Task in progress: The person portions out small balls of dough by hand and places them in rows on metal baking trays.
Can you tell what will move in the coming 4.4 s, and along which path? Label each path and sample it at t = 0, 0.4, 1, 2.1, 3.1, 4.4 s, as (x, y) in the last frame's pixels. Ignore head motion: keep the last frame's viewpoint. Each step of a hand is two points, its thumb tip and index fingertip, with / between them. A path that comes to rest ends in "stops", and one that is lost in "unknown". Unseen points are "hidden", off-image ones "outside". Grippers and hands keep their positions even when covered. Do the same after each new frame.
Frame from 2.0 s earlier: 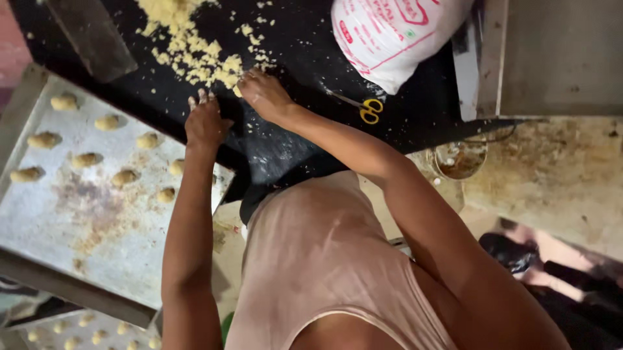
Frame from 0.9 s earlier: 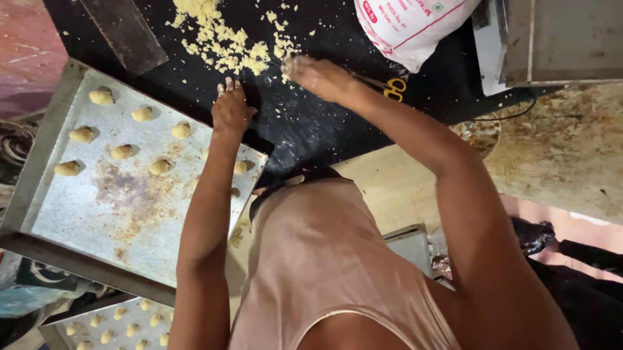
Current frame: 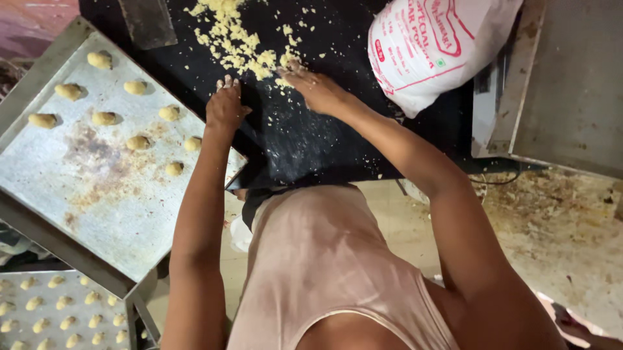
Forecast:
small dough ball: hidden hidden hidden hidden (275, 111) (308, 94)
left hand: (248, 111)/(235, 80) (247, 112)/(235, 82) (250, 110)/(236, 86) (252, 111)/(238, 88) (252, 109)/(237, 84) (266, 110)/(256, 85)
right hand: (308, 88)/(281, 70) (286, 87)/(276, 80) (291, 97)/(270, 81) (283, 108)/(271, 97) (279, 111)/(271, 95) (314, 72)/(312, 74)

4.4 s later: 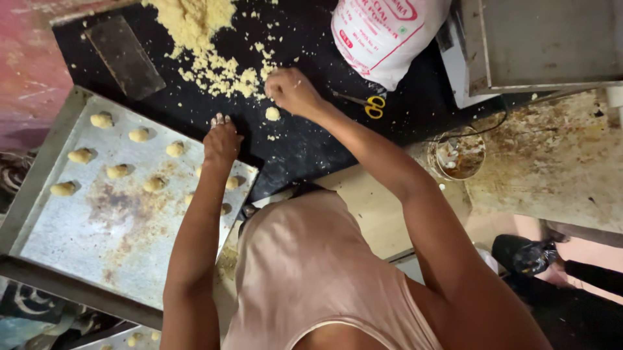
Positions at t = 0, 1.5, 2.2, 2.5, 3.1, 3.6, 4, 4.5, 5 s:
small dough ball: (273, 114) (267, 123) (260, 130) (263, 124) (269, 111) (278, 118) (277, 121) (270, 119) (278, 114)
left hand: (241, 138)/(225, 118) (243, 140)/(224, 124) (238, 142)/(225, 121) (242, 132)/(232, 114) (237, 114)/(250, 108) (244, 127)/(253, 110) (240, 133)/(249, 115) (239, 133)/(250, 121) (232, 131)/(249, 115)
right hand: (272, 92)/(271, 95) (275, 123)/(256, 117) (267, 137)/(252, 124) (262, 131)/(255, 113) (277, 124)/(267, 99) (283, 125)/(269, 108) (286, 127)/(270, 113) (279, 130)/(267, 107) (277, 121)/(273, 106)

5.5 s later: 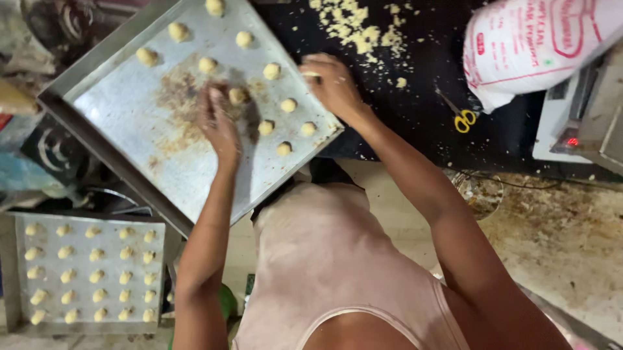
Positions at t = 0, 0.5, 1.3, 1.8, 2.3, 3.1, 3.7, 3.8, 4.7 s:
small dough ball: (310, 75) (186, 85) (220, 65) (243, 51) stops
left hand: (215, 91)/(224, 86) (191, 101)/(166, 83) (244, 79)/(222, 55) (254, 7)/outside outside (344, 48)/(369, 11) (319, 61)/outside (291, 59)/(261, 7) (268, 66)/(224, 35)
right hand: (308, 76)/(304, 69) (205, 90)/(190, 71) (358, 14)/outside (359, 21)/(365, 1) (385, 34)/(385, 22) (371, 57)/(371, 47) (429, 9)/(431, 8) (401, 0)/outside (443, 5)/outside

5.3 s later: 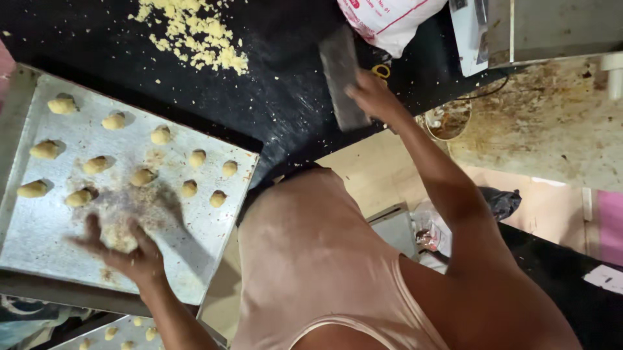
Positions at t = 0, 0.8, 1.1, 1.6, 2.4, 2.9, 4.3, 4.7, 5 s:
metal dough scraper: (343, 78) (345, 64) (318, 56) (382, 88) (342, 102) (274, 49) (210, 10) (207, 44) outside
left hand: (130, 220)/(66, 239) (73, 284)/(2, 318) (72, 244)/(17, 276) (300, 129)/(301, 111) (208, 151)/(201, 129) (143, 214)/(117, 208) (72, 293)/(74, 298) (71, 284)/(74, 289) (68, 288)/(72, 294)
right hand: (346, 88)/(351, 77) (340, 75)/(346, 61) (317, 70)/(321, 56) (375, 104)/(375, 99) (333, 113)/(341, 89) (285, 64)/(289, 54) (250, 9)/(259, 11) (224, 73)/(247, 60) outside

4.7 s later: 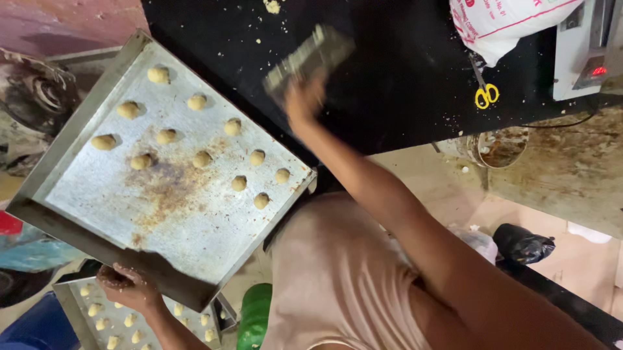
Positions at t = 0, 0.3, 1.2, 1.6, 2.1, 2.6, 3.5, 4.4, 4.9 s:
metal dough scraper: (308, 62) outside (289, 12) (325, 43) (322, 40) (291, 42) (90, 6) (87, 3) (108, 4)
left hand: (116, 264)/(117, 268) (112, 266)/(114, 272) (125, 254)/(124, 258) (219, 167)/(195, 160) (295, 95)/(295, 77) (286, 92)/(293, 62) (71, 12)/(62, 1) (38, 15)/(46, 15) (72, 36)/(35, 16)
right hand: (295, 78)/(319, 68) (302, 2)/outside (307, 2)/outside (325, 57)/(321, 42) (371, 15)/(350, 20) (318, 23)/(314, 30) (342, 46)/(339, 36) (282, 9)/(282, 12) outside

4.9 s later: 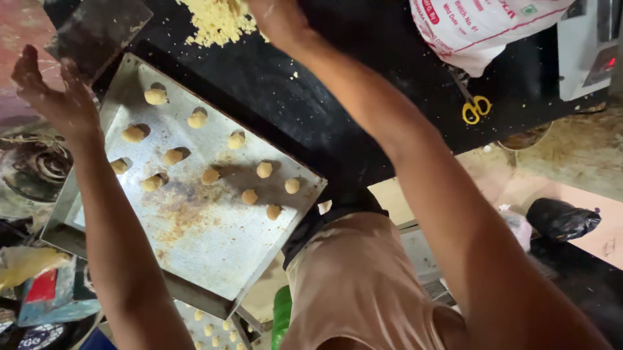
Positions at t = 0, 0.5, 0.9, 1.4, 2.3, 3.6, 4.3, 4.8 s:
small lump of crumbly dough: hidden hidden (260, 22) (267, 22) (299, 47) (284, 66) (294, 72) (286, 67)
left hand: (70, 69)/(34, 55) (238, 153)/(236, 138) (262, 172)/(258, 158) (259, 189)/(251, 179) (262, 187)/(258, 173) (285, 89)/(279, 73) (293, 101)/(290, 84) (263, 72)/(266, 58)
right hand: outside (260, 6)/(254, 3) (269, 16)/(263, 15) (269, 9)/(268, 5) (308, 39)/(290, 36) (310, 74)/(280, 65) (303, 80)/(292, 67) (302, 81)/(286, 71)

